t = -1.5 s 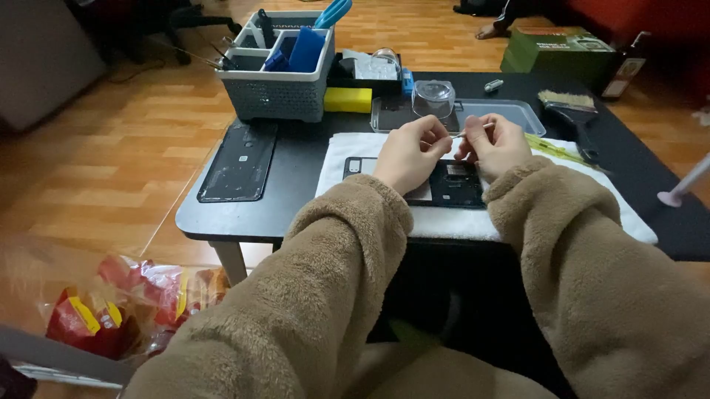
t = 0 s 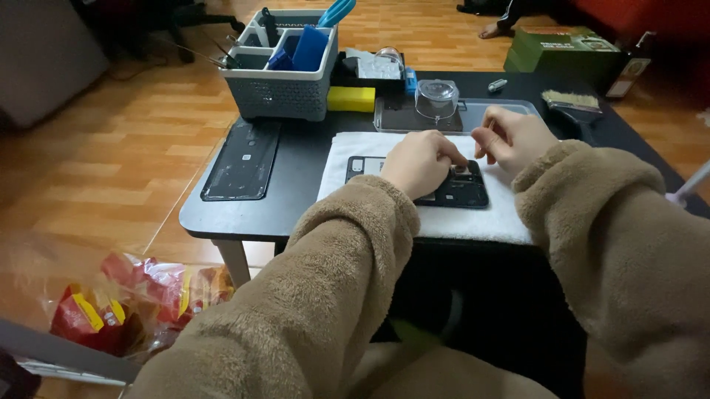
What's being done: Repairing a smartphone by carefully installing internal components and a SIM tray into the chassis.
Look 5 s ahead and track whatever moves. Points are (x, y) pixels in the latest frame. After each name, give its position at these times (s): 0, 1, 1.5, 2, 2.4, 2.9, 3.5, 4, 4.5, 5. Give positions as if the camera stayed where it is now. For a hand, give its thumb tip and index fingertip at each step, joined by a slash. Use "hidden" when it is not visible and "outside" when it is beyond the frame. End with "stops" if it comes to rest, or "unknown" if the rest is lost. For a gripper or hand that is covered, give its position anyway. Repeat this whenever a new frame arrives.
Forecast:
thin metal screwdriver bit: (486, 133) (478, 148) (479, 148) (475, 150) (475, 141) (479, 147) (475, 153) (480, 153) (449, 117) (440, 118)
right hand: (468, 128)/(481, 144) (461, 138)/(483, 156) (471, 139)/(476, 147) (469, 136)/(463, 142) (467, 148)/(466, 145) (458, 122)/(485, 150) (463, 143)/(478, 159) (471, 142)/(495, 166) (452, 131)/(446, 124) (438, 129)/(437, 128)

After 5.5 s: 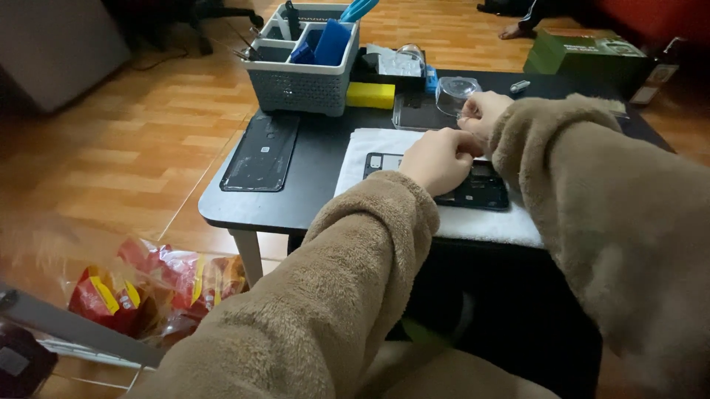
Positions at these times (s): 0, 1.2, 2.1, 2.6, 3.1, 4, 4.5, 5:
thin metal screwdriver bit: (461, 116) (504, 132) (504, 139) (492, 155) (492, 145) (483, 154) (497, 141) (480, 143)
left hand: (467, 153)/(484, 154) (472, 156)/(473, 155) (468, 150)/(470, 148) (467, 150)/(470, 146) (472, 159)/(477, 151) (462, 152)/(474, 151) (453, 152)/(465, 136) (458, 155)/(468, 136)
right hand: (460, 124)/(465, 123) (475, 156)/(478, 153) (487, 161)/(489, 150) (481, 164)/(480, 158) (481, 150)/(478, 150) (471, 170)/(471, 158) (477, 158)/(479, 146) (480, 163)/(467, 156)

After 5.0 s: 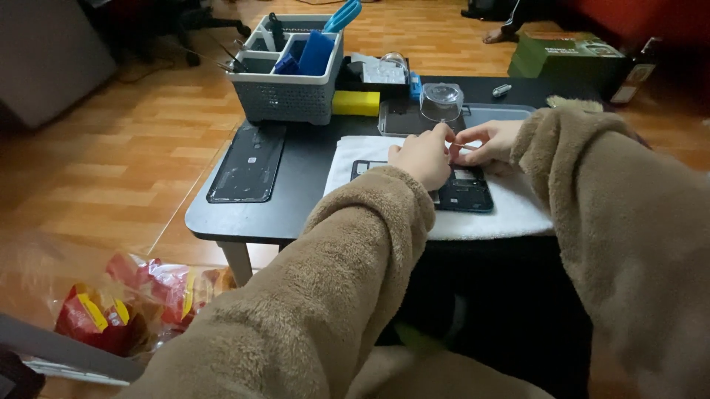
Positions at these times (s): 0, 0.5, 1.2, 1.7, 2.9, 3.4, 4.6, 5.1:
thin metal screwdriver bit: (464, 146) (463, 147) (471, 154) hidden (479, 146) (484, 143) (473, 144) (474, 143)
left hand: (443, 158)/(451, 140) (444, 156)/(452, 142) (453, 148)/(440, 156) (460, 142)/(448, 145) (458, 162)/(456, 153) (452, 163)/(451, 155) (451, 151)/(454, 151) (453, 156)/(455, 152)
right hand: (465, 166)/(453, 159) (463, 164)/(455, 165) (473, 161)/(460, 163) (467, 166)/(451, 155) (462, 155)/(470, 166) (453, 161)/(456, 160) (481, 131)/(476, 136) (489, 123)/(476, 137)

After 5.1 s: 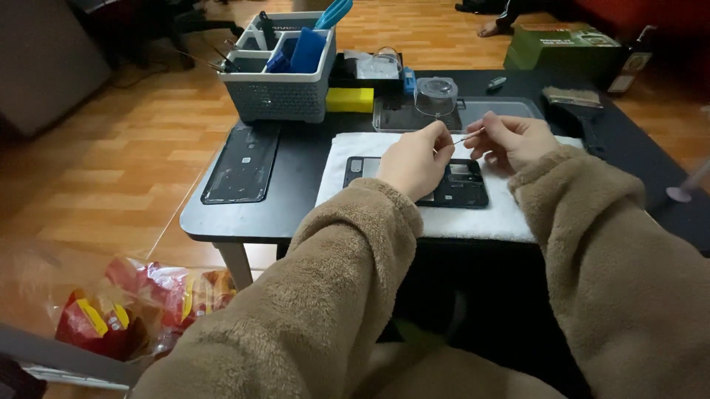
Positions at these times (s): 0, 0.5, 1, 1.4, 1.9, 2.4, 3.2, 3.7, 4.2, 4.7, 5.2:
thin metal screwdriver bit: (468, 136) (466, 138) (464, 138) (471, 124) (473, 128) (494, 136) (488, 152) (484, 158) stops
right hand: (482, 115)/(470, 130) (472, 122)/(468, 134) (467, 121)/(464, 136) (462, 110)/(459, 131) (466, 112)/(464, 130) (490, 119)/(486, 139) (483, 125)/(479, 152) (473, 134)/(474, 157) stops

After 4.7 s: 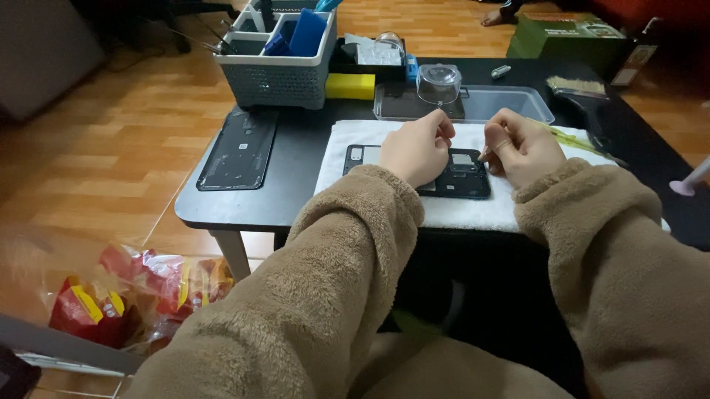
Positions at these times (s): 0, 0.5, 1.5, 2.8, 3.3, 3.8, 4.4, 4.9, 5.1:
right hand: (481, 120)/(480, 145) (477, 122)/(476, 144) (475, 125)/(474, 146) (480, 142)/(497, 163) (483, 161)/(480, 160) (483, 166)/(481, 165) (478, 137)/(485, 157) stops

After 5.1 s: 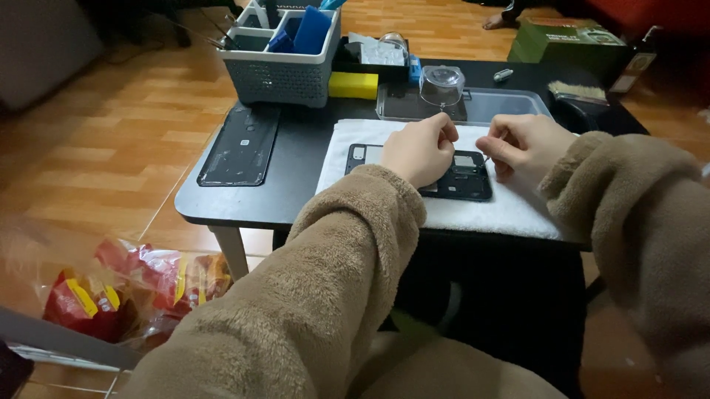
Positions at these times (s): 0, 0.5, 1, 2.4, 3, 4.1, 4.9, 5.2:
right hand: (477, 139)/(492, 159) (482, 156)/(494, 155) (478, 142)/(478, 155) (483, 166)/(482, 166) (483, 165)/(487, 168) (493, 195)/(501, 200) (488, 194)/(490, 193) (498, 190)/(481, 181)

